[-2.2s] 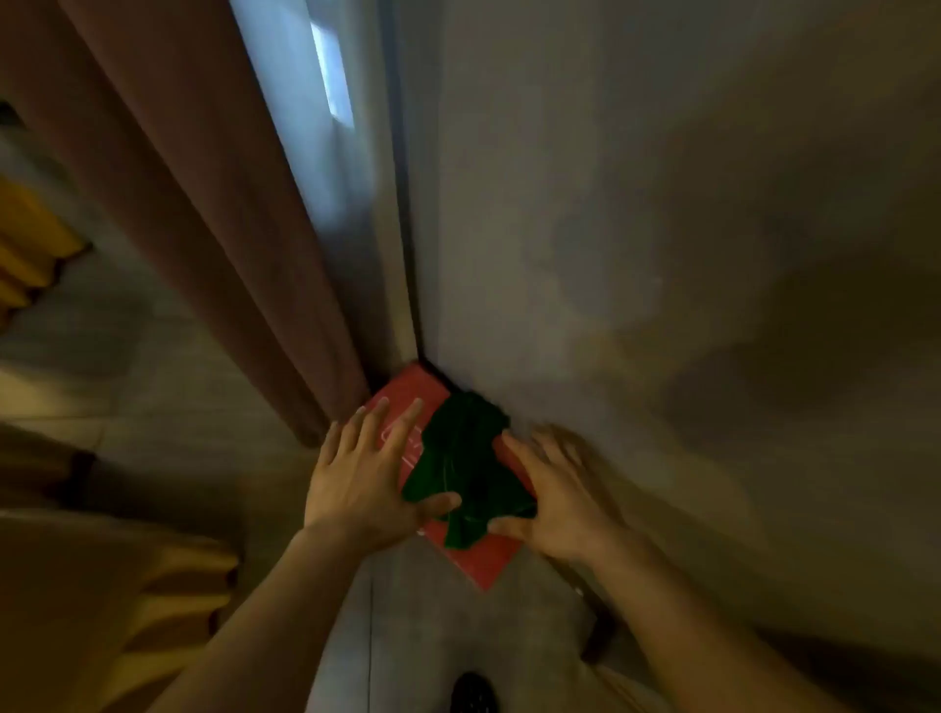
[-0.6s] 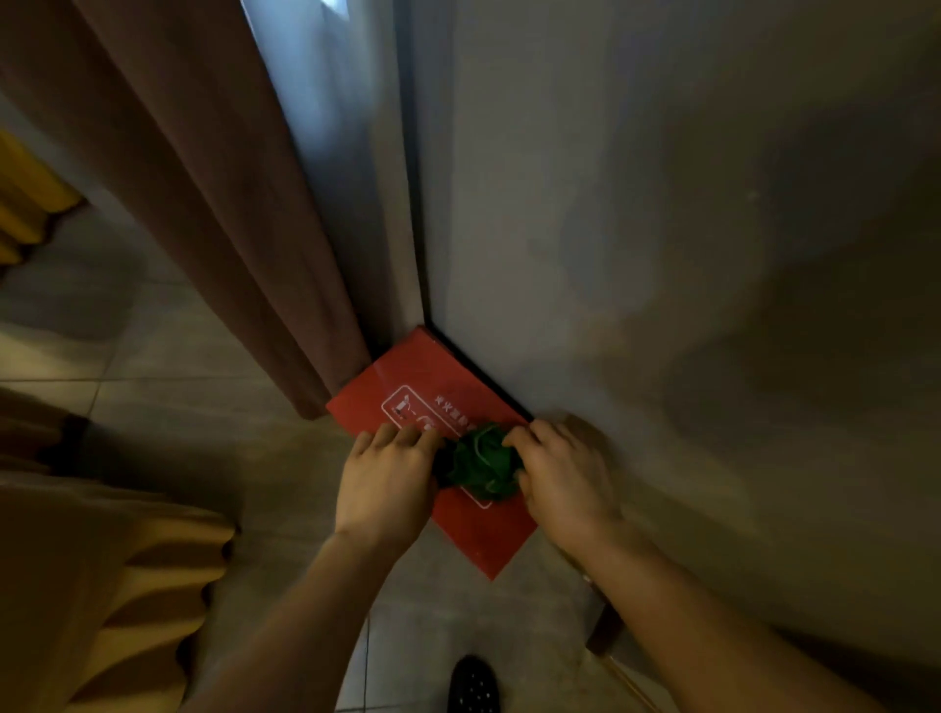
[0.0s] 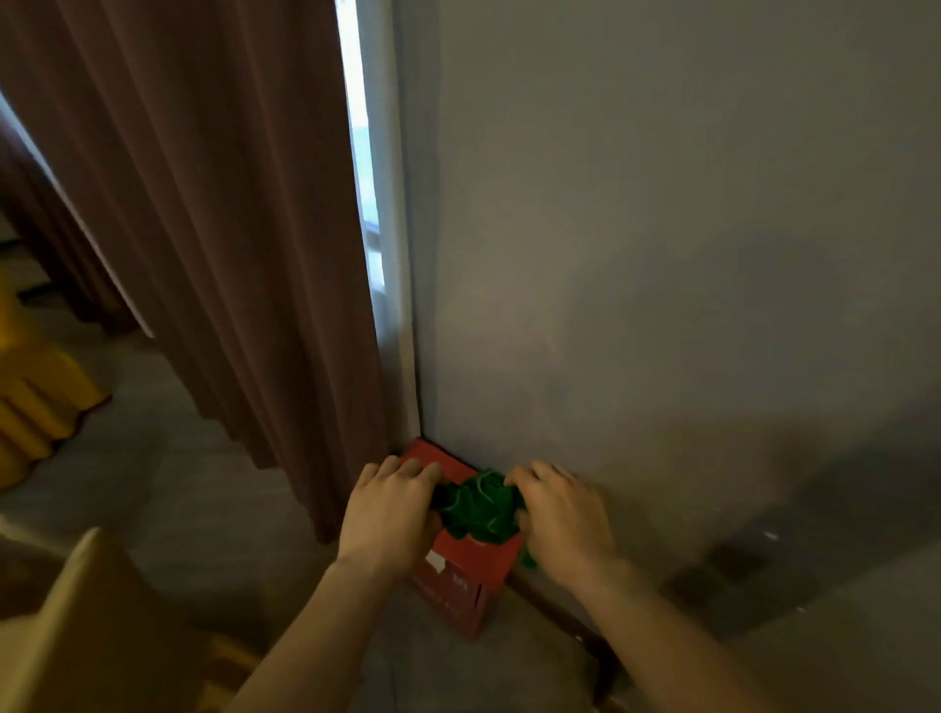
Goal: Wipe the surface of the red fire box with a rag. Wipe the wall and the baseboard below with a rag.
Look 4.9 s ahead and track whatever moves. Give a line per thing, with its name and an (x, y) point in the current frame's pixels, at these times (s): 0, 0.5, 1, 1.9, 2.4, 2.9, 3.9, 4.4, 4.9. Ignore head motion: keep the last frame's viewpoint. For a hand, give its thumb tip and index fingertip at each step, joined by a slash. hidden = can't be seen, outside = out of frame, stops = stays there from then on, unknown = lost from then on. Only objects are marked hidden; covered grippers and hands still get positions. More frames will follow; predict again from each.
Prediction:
green cloth rag: (481, 507) (482, 525) (597, 564) outside outside outside outside outside outside
left hand: (440, 503)/(445, 474) (424, 500)/(436, 465) (524, 519)/(532, 483) outside outside outside outside outside outside
right hand: (522, 504)/(507, 480) (542, 516)/(526, 481) (669, 560)/(652, 512) outside outside outside outside outside outside

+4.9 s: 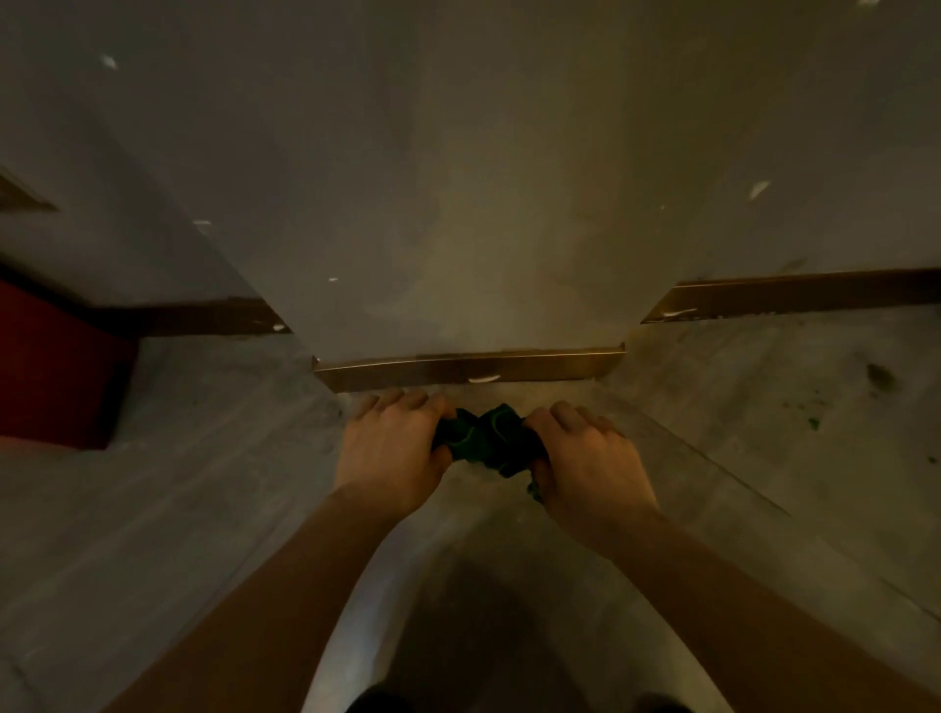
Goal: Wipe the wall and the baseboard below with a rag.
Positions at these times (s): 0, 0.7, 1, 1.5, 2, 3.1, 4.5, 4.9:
green cloth rag: (490, 440) (490, 424) (487, 420) (481, 429) (519, 423) (455, 396) (561, 404) (579, 408)
left hand: (450, 443)/(452, 416) (473, 430)/(477, 408) (476, 421)/(478, 410) (469, 418)/(464, 413) (485, 463)/(452, 390) (481, 459)/(451, 411) (481, 461)/(451, 400) (481, 460)/(452, 398)
right hand: (530, 461)/(520, 419) (503, 437)/(504, 412) (484, 445)/(492, 401) (486, 444)/(488, 400) (522, 438)/(531, 392) (476, 418)/(451, 384) (571, 410)/(556, 377) (592, 418)/(584, 376)

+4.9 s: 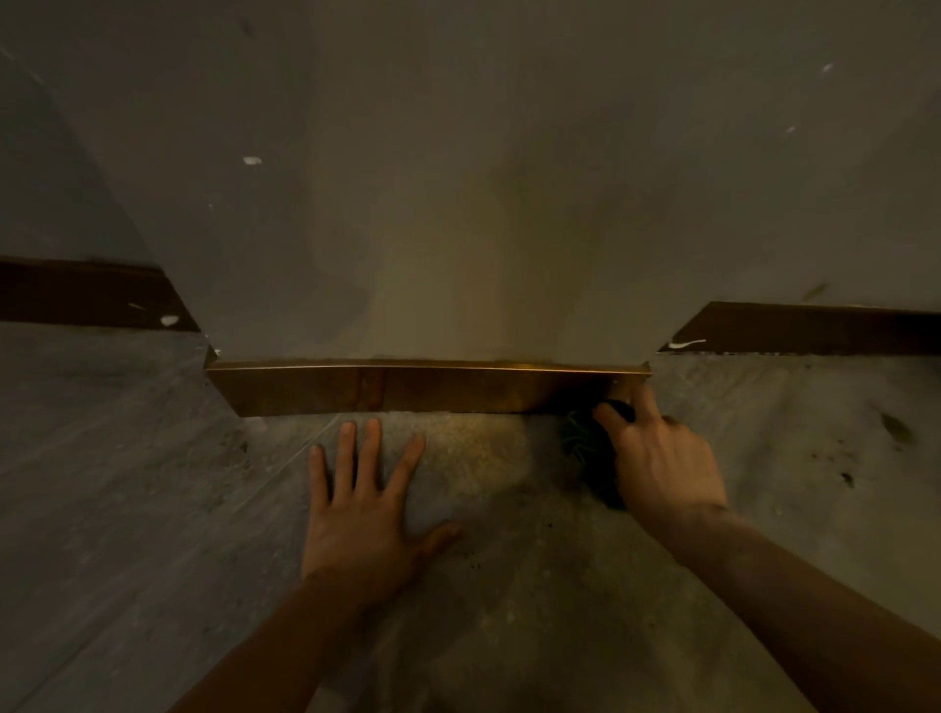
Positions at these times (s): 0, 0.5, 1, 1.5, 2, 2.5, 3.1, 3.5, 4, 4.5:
green cloth rag: (594, 448) (542, 461) (490, 499) (517, 461) (731, 333) (819, 394) (767, 397) (735, 387) (739, 384) (767, 366)
left hand: (458, 523)/(417, 429) (520, 507)/(487, 384) (468, 500)/(483, 440) (482, 464)/(504, 418) (707, 353)/(700, 280) (776, 394)/(814, 337) (748, 411)/(754, 368) (724, 389)/(725, 370) (754, 410)/(731, 368) (743, 440)/(691, 367)
right hand: (613, 462)/(600, 403) (559, 460)/(572, 407) (495, 524)/(485, 443) (537, 461)/(520, 414) (766, 345)/(753, 273) (832, 394)/(830, 348) (774, 401)/(778, 376) (741, 379)/(737, 354) (732, 394)/(730, 341) (752, 387)/(782, 338)

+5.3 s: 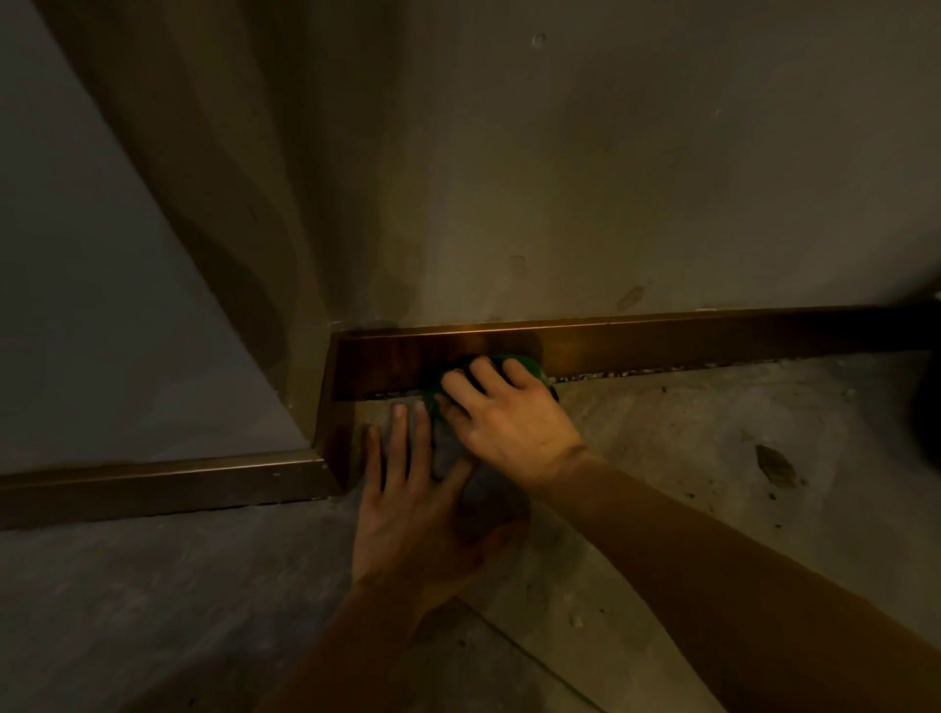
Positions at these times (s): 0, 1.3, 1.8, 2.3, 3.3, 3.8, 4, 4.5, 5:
green cloth rag: (490, 379) (641, 398) (620, 442) (561, 505) (454, 490) hidden hidden hidden outside
left hand: (519, 523)/(478, 433) (519, 521)/(481, 419) (550, 537)/(491, 405) (538, 527)/(534, 427) (354, 499)/(382, 442) unknown
right hand: (467, 404)/(458, 396) (650, 419)/(650, 363) (627, 415)/(657, 370) (575, 504)/(582, 407) (423, 549)/(497, 438) unknown

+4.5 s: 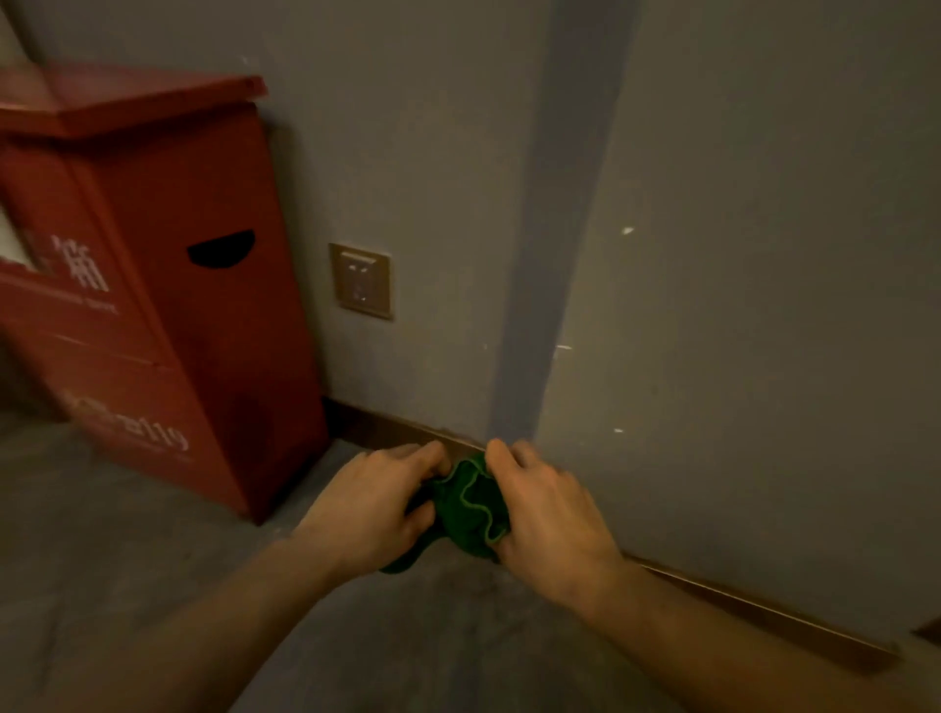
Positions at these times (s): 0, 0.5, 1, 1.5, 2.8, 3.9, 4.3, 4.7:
green cloth rag: (466, 506) (411, 505) (406, 500) (430, 490) (406, 501) (440, 506) (416, 515) (398, 524)
left hand: (434, 502)/(443, 483) (392, 506)/(396, 490) (390, 504)/(396, 487) (426, 559)/(400, 487) (421, 566)/(406, 509) (421, 567)/(406, 504) (421, 561)/(402, 507) (412, 567)/(380, 479)
right hand: (485, 529)/(486, 466) (422, 528)/(425, 472) (396, 539)/(417, 457) (454, 519)/(438, 457) (446, 492)/(431, 476) (471, 504)/(468, 490) (421, 542)/(433, 505) (396, 542)/(413, 507)

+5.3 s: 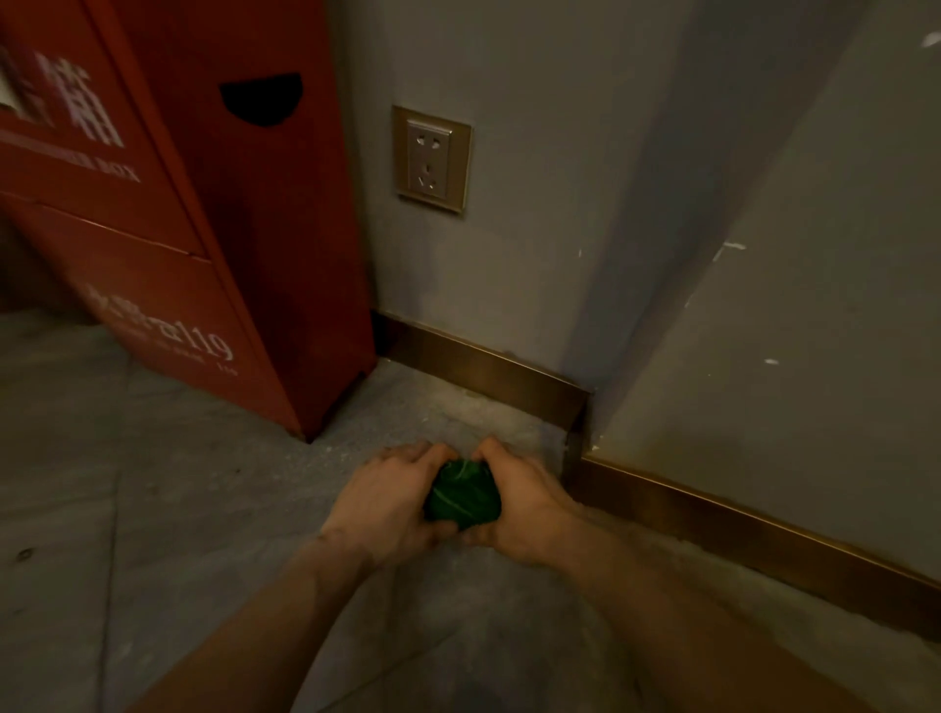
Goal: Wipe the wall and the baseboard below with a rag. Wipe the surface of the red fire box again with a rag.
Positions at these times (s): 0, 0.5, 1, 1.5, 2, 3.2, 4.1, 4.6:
green cloth rag: (463, 494) (493, 563) (558, 670) hidden hidden hidden outside outside
left hand: (462, 522)/(462, 462) (509, 594)/(485, 529) outside/(522, 616) unknown
right hand: (456, 537)/(467, 470) (505, 585)/(501, 531) outside/(571, 639) unknown

